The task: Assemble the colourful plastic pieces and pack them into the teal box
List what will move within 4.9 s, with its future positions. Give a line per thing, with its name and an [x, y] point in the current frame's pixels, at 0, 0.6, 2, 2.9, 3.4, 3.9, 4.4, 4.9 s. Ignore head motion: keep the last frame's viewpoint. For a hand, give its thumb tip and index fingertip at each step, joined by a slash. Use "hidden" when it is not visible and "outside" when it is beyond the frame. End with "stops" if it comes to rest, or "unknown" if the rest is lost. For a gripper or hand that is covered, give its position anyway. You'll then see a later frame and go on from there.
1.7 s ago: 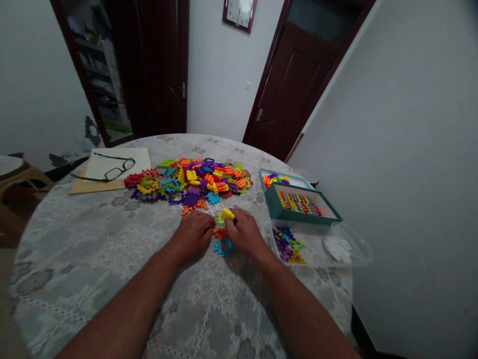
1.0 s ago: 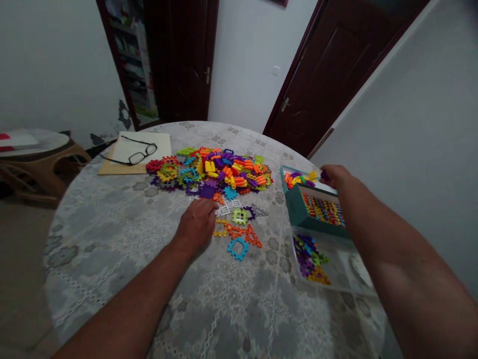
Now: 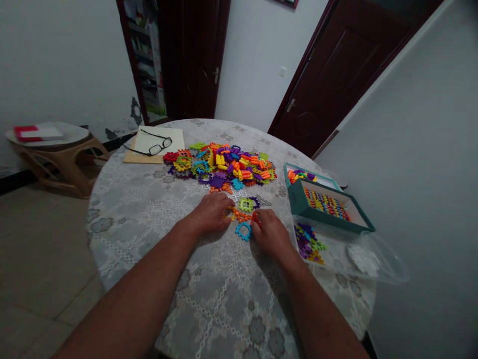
orange toothed pieces: [245, 216] [247, 224] [250, 226] [301, 221] [301, 229] stops
blue toothed square frame: [243, 231] [243, 231] [243, 231] [243, 231] [243, 231] [243, 231] [257, 233] [246, 238]
yellow toothed square frame: [232, 213] [235, 217] [237, 216] hidden hidden hidden [242, 222] [240, 217]
left hand: [228, 217]/[233, 210] [236, 222]/[239, 221] [239, 227]/[239, 219] [249, 250]/[255, 234] [250, 249]/[252, 233] [248, 243]/[254, 223] [252, 228]/[251, 218] [236, 210]/[239, 206]
right hand: [256, 222]/[254, 214] [246, 229]/[246, 221] [251, 230]/[251, 225] [303, 227]/[303, 226] [309, 237]/[308, 241] [281, 223]/[278, 219] [263, 243]/[250, 230] [253, 246]/[247, 235]

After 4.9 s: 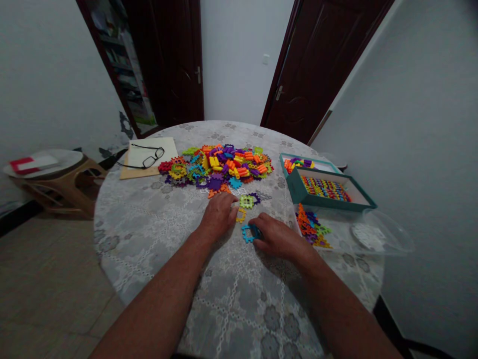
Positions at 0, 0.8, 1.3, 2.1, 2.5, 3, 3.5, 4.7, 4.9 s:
blue toothed square frame: [250, 233] [307, 225] [315, 226] stops
yellow toothed square frame: [240, 215] [240, 215] [239, 218] [246, 213] [246, 211] [239, 206] stops
lime green toothed square: [247, 201] [247, 201] [242, 201] [246, 215] [249, 215] [244, 209] [242, 208] stops
dark purple toothed square: [255, 198] [255, 198] [254, 205] [252, 216] [252, 219] [255, 210] [254, 210] [243, 212] [242, 210]
grey toothed piece: [264, 196] [264, 196] hidden hidden hidden hidden hidden [270, 192] [279, 198]
left hand: [235, 208]/[238, 204] [240, 213]/[239, 207] [236, 215]/[235, 211] [244, 211]/[243, 212] [246, 217]/[247, 211] [237, 209]/[241, 204] stops
right hand: [257, 241]/[250, 231] [302, 218]/[297, 209] [247, 201]/[246, 194] [247, 219]/[245, 220] [246, 223]/[241, 215] [257, 205]/[252, 201] [260, 209]/[249, 200] [263, 196]/[262, 191] [261, 201]/[258, 198]

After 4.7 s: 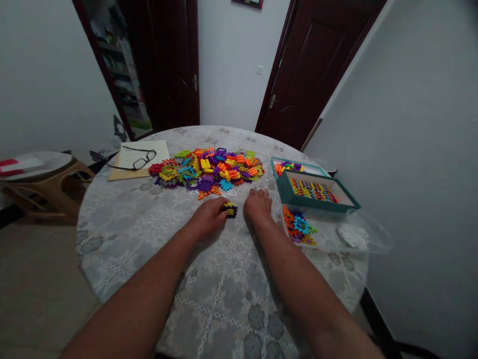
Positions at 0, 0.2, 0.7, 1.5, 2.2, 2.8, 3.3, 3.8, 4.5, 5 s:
yellow toothed square frame: [229, 206] [229, 204] [233, 208] [244, 220] [317, 188] [329, 192] hidden hidden hidden hidden
lime green toothed square: [230, 211] [229, 209] [234, 211] [244, 223] [317, 190] [330, 193] hidden hidden hidden hidden
dark purple toothed square: [232, 212] [232, 211] [237, 211] [245, 228] [318, 193] [332, 194] hidden hidden hidden hidden
grey toothed piece: [259, 193] [268, 199] [296, 217] hidden hidden hidden hidden hidden hidden hidden
left hand: [227, 214]/[231, 208] [226, 212]/[231, 206] [230, 211]/[237, 204] [244, 226]/[248, 207] [244, 221]/[244, 216] [245, 222]/[244, 216] [240, 222]/[244, 217] [199, 184]/[199, 174] [172, 166]/[170, 162] [178, 168]/[177, 163]
right hand: [254, 197]/[253, 193] [251, 202]/[248, 199] [295, 219]/[294, 214] [248, 226]/[247, 224] [320, 196]/[311, 193] [334, 201]/[329, 199] [330, 202]/[321, 200] [232, 253]/[218, 247] [214, 250]/[203, 245] [215, 247]/[203, 243]

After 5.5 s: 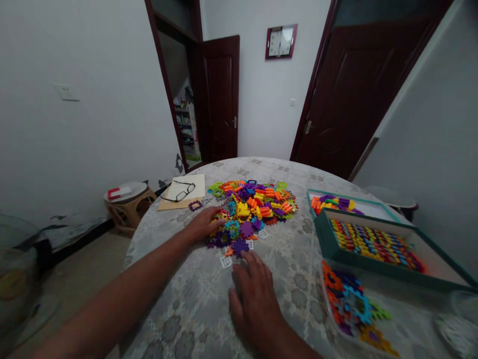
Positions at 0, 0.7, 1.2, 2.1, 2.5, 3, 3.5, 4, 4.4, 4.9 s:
bunch of colourful gear pieces: [223, 231] [256, 243] [259, 249] [259, 243] [259, 248] [258, 255] stops
stack of purple toothed squares: hidden [251, 256] [250, 270] [256, 270] [256, 270] [258, 275] [262, 276] [262, 280] [260, 282] [258, 280]
left hand: [224, 220]/[223, 211] [244, 234]/[242, 229] [245, 239]/[244, 234] [250, 247]/[250, 235] [253, 244]/[254, 236] [257, 260]/[259, 261] [256, 273]/[259, 262] [257, 278]/[262, 268] [256, 268]/[262, 267] [258, 263]/[261, 260]
right hand: [240, 292]/[233, 269] [254, 271]/[258, 247] [264, 260]/[270, 241] [273, 255]/[280, 240] [274, 261]/[278, 242] [269, 277]/[262, 258] [268, 281]/[272, 276] [264, 289]/[266, 279] [285, 280]/[276, 264] [286, 270]/[282, 264]

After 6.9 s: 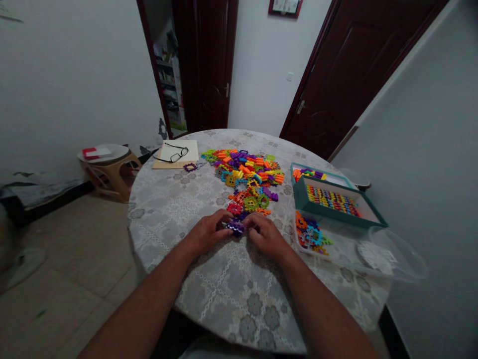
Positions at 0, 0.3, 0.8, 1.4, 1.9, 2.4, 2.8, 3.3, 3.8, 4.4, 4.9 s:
purple ridged block: hidden hidden [246, 215] [308, 205] [310, 223] stops
olive green toothed square: [251, 204] [251, 204] [251, 204] [251, 204] [251, 204] [250, 207] [239, 218] [237, 225] [227, 226] [233, 225] [235, 224]
yellow toothed square: hidden hidden hidden hidden hidden hidden [251, 208] [251, 208] [252, 211] [235, 221] [237, 221]
right hand: [252, 231]/[244, 228] [249, 229]/[239, 225] [255, 222]/[248, 222] [306, 209]/[301, 203] [266, 216]/[259, 206] [253, 216]/[248, 214] [248, 221]/[244, 220] [247, 224]/[241, 223] [258, 217]/[254, 211] [244, 226]/[238, 224] [246, 232]/[244, 236]

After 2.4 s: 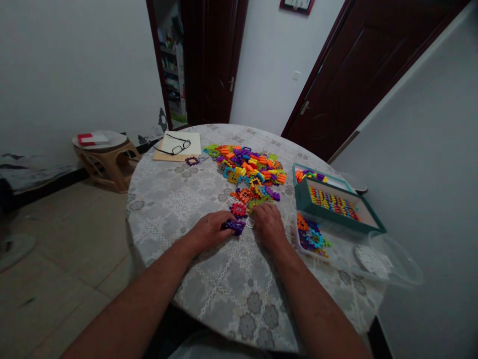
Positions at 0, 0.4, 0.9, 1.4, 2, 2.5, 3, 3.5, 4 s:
olive green toothed square: [253, 205] [243, 216] [239, 223] [230, 223] [236, 223] stops
yellow toothed square: hidden [255, 207] [255, 207] [254, 210] [238, 219] stops
left hand: [233, 232]/[236, 227] [231, 231]/[232, 224] [231, 232]/[236, 224] [231, 233]/[236, 223] [231, 232]/[240, 214] stops
right hand: [255, 214]/[250, 212] [251, 220]/[247, 218] [250, 223]/[243, 221] [259, 216]/[256, 210] [247, 225]/[240, 222] [247, 230]/[245, 234] [246, 237]/[237, 222] [242, 236]/[234, 217] [243, 231]/[239, 221]

